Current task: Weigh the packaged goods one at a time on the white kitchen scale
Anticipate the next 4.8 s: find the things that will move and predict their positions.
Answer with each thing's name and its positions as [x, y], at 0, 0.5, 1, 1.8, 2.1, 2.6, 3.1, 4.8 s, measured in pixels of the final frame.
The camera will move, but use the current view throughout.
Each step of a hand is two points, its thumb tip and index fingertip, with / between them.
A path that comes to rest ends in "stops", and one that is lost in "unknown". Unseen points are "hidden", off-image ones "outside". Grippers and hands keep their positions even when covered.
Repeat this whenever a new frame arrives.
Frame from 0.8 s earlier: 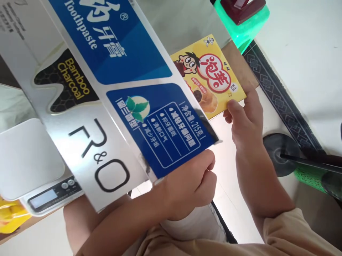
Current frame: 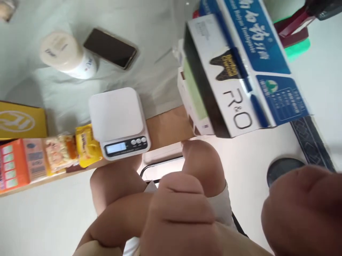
white Dove jar: [67, 55] [67, 55] [70, 61] [38, 119] [84, 121] [83, 120] [83, 120] hidden

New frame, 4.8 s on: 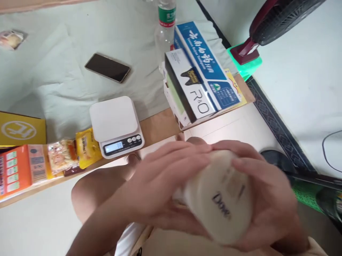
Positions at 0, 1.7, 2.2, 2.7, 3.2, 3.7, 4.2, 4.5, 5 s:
white Dove jar: [217, 197] [257, 87] [257, 87] hidden hidden hidden hidden hidden hidden
yellow soap packet: [88, 147] [88, 147] [88, 147] [88, 147] [88, 147] [61, 162] [75, 135] [100, 128] [91, 132]
left hand: [211, 220]/[205, 160] [277, 123]/[252, 103] [297, 151]/[295, 142] [65, 206]/[53, 229] [49, 177]/[52, 192] outside/[31, 162] [60, 144]/[69, 132] [71, 139]/[81, 129] [71, 141]/[81, 128]

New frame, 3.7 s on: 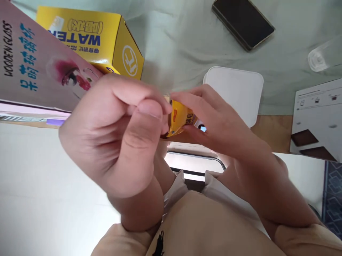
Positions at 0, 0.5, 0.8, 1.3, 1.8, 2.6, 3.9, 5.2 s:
yellow soap packet: [180, 117] [239, 95] [235, 97] [228, 98] [228, 98] [285, 95] [264, 115] [264, 115]
clear-wrapped pastry snack: [159, 110] [159, 110] [159, 110] [159, 110] [159, 110] [159, 110] [162, 106] [244, 97]
left hand: [202, 122]/[197, 109] [244, 104]/[244, 89] [234, 99]/[230, 89] [213, 100]/[204, 85] [219, 97]/[213, 85] [295, 140]/[288, 113] [166, 99]/[168, 93] [182, 75]/[195, 92]
right hand: [186, 118]/[167, 97] [238, 88]/[251, 59] [245, 84]/[246, 65] [267, 79]/[261, 76] [248, 96]/[248, 85] [275, 118]/[269, 101] [168, 141]/[158, 119] [283, 116]/[272, 96]

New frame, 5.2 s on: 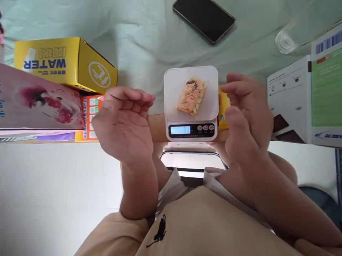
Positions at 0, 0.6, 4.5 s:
left hand: [108, 92]/[134, 101] [178, 109]/[178, 91] unknown
right hand: [227, 110]/[215, 93] [213, 110]/[204, 95] [125, 136]/[125, 133]

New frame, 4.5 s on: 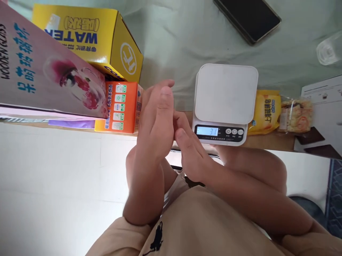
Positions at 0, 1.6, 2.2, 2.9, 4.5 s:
brown cocoa biscuit packet: [179, 116] [179, 116] [243, 93] [315, 101] hidden
right hand: [173, 130]/[159, 126] [273, 100]/[253, 86] [215, 114]/[215, 108] [288, 112]/[282, 99] unknown

